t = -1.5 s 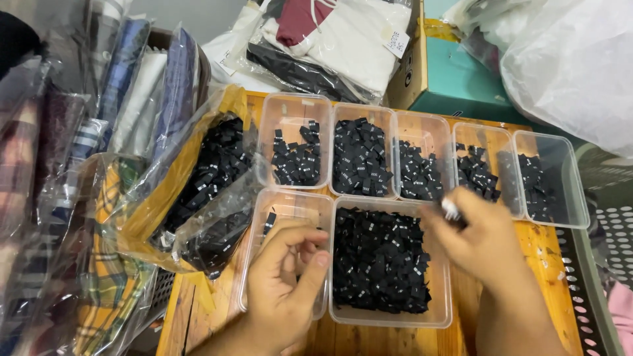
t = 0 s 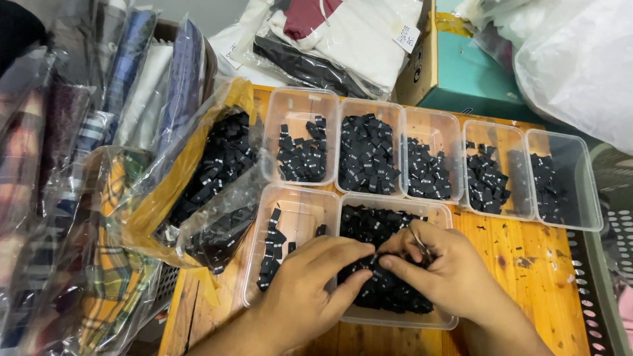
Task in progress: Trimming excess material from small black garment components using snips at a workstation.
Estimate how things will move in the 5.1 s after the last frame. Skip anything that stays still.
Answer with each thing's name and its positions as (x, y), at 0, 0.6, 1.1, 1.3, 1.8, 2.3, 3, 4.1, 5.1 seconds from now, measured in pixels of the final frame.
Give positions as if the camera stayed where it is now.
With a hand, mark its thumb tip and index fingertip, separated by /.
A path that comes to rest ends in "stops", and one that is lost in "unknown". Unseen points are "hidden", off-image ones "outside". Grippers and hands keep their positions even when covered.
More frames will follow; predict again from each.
thread snips: (420, 245) (423, 241) (453, 251) (453, 252) (435, 267) (384, 256) (383, 267) stops
small black fabric label: (375, 257) (357, 269) (383, 274) (384, 276) (372, 271) (347, 250) (343, 254) (344, 256) (345, 259)
left hand: (369, 272)/(370, 250) (354, 266)/(357, 264) (367, 288)/(373, 286) (361, 294)/(374, 286) (365, 274)/(367, 262) (344, 257)/(347, 253) (338, 258)/(343, 252) (341, 264)/(344, 255) (343, 266)/(343, 259)
right hand: (385, 260)/(421, 262) (390, 249)/(385, 227) (402, 270)/(440, 275) (400, 273)/(436, 276) (390, 272)/(424, 286) (387, 270)/(371, 262) (393, 279)/(382, 261) (383, 283)/(381, 259) (381, 284)/(377, 261)

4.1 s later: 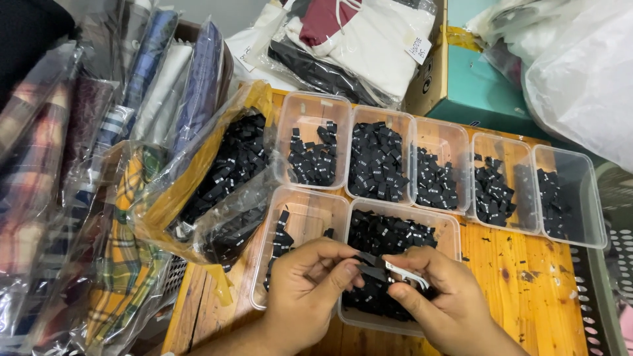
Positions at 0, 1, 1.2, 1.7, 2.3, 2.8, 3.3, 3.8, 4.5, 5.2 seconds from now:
thread snips: (394, 271) (392, 273) (392, 272) (393, 273) (393, 274) (393, 274) (393, 274) (398, 269) (393, 273) (409, 252)
right hand: (393, 288)/(391, 264) (391, 289)/(388, 266) (391, 289)/(386, 265) (391, 289)/(388, 265) (392, 287)/(390, 272) (391, 290)/(387, 266) (393, 291)/(388, 268) (398, 283)/(391, 262) (394, 287)/(388, 265) (414, 266)/(407, 248)

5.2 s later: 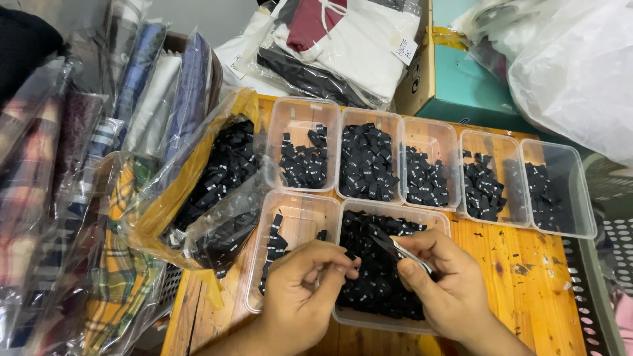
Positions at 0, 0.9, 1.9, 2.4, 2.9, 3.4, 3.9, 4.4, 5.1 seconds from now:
thread snips: (398, 249) (427, 265) (411, 274) (382, 262) (382, 268) stops
small black fabric label: (350, 256) (384, 270) (372, 279) (346, 251) (348, 259) (349, 263) stops
left hand: (340, 263)/(349, 266) (364, 291)/(374, 239) (369, 285)/(365, 280) (342, 257)/(349, 244) (345, 264)/(350, 256) (350, 269)/(352, 264) stops
right hand: (403, 263)/(396, 246) (393, 275)/(396, 278) (376, 287)/(386, 283) (394, 272)/(371, 265) (382, 281)/(371, 265) (380, 283)/(370, 269) (380, 283)/(368, 268) (380, 284)/(367, 269) (383, 287)/(372, 268)

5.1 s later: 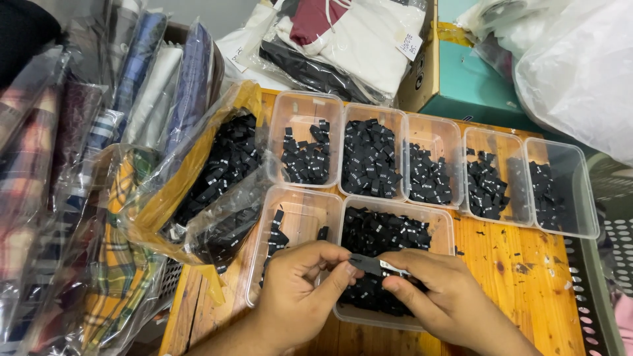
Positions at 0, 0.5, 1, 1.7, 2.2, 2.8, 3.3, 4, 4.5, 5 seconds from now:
thread snips: (386, 267) (386, 268) (386, 269) (386, 268) (387, 268) (392, 259) (406, 238) (410, 232) stops
small black fabric label: (353, 261) (353, 261) (353, 262) (354, 263) (354, 263) (357, 259) (350, 253) (351, 252) (354, 258) (330, 243)
left hand: (353, 266)/(355, 264) (355, 266)/(359, 269) (356, 269)/(360, 272) (356, 267)/(360, 273) (356, 267)/(359, 273) (353, 264)/(360, 259) (344, 259)/(340, 251) (336, 258)/(359, 241) (335, 261)/(361, 243) (319, 246)/(335, 227)
right hand: (386, 285)/(375, 265) (385, 284)/(374, 266) (385, 285)/(373, 267) (386, 285)/(376, 268) (386, 284)/(376, 267) (394, 271)/(382, 258) (412, 248)/(398, 235) (416, 242)/(397, 232) (417, 244)/(397, 233) (417, 241)/(403, 227)

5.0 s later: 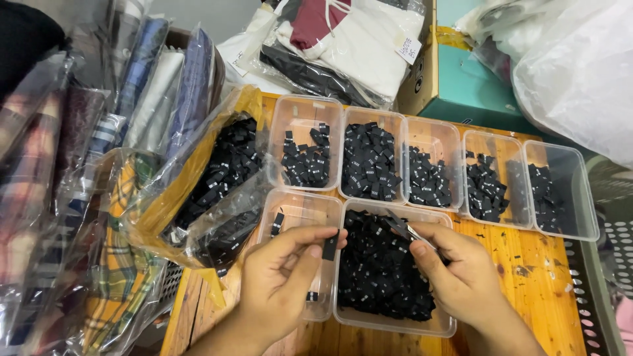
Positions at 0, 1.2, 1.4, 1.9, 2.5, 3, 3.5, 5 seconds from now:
thread snips: (410, 233) (412, 237) (406, 237) (375, 246) (407, 240) (405, 269) (385, 255) (372, 275)
small black fabric label: hidden hidden hidden hidden (379, 244) (371, 272) (349, 248) (346, 257)
left hand: (319, 249)/(335, 230) (311, 242)/(321, 233) (308, 246)/(319, 238) (306, 237)/(318, 223) (354, 269)/(356, 249) (367, 279)/(368, 277) (343, 259)/(351, 247) (344, 263)/(346, 261)
right hand: (417, 244)/(403, 229) (404, 241)/(397, 225) (399, 243)/(389, 227) (387, 256)/(354, 228) (387, 248)/(385, 244) (379, 275)/(377, 277) (399, 268)/(371, 262) (372, 290)/(364, 278)

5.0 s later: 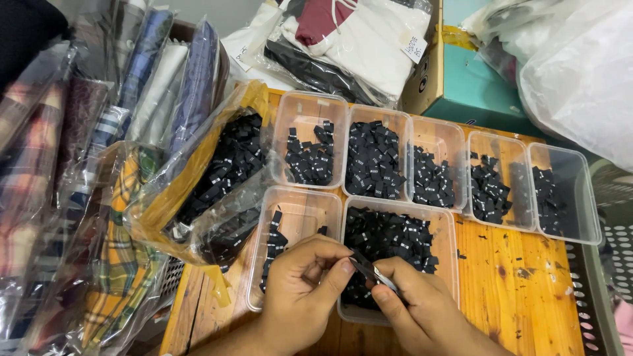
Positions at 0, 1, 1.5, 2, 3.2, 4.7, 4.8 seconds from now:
thread snips: (377, 275) (378, 275) (379, 275) (378, 276) (381, 279) (410, 267) (410, 268)
small black fabric label: (353, 256) (354, 258) (354, 259) (355, 260) (356, 265) (368, 260) (376, 270)
left hand: (351, 263)/(353, 261) (354, 263)/(354, 263) (351, 261)/(354, 262) (354, 264)/(356, 264) (357, 269)/(358, 272) (366, 274)/(365, 246) (373, 279)/(373, 260)
right hand: (377, 290)/(368, 278) (377, 290)/(372, 276) (379, 291)/(371, 275) (378, 291)/(372, 275) (380, 295)/(371, 276) (396, 277)/(384, 255) (389, 278)/(380, 261)

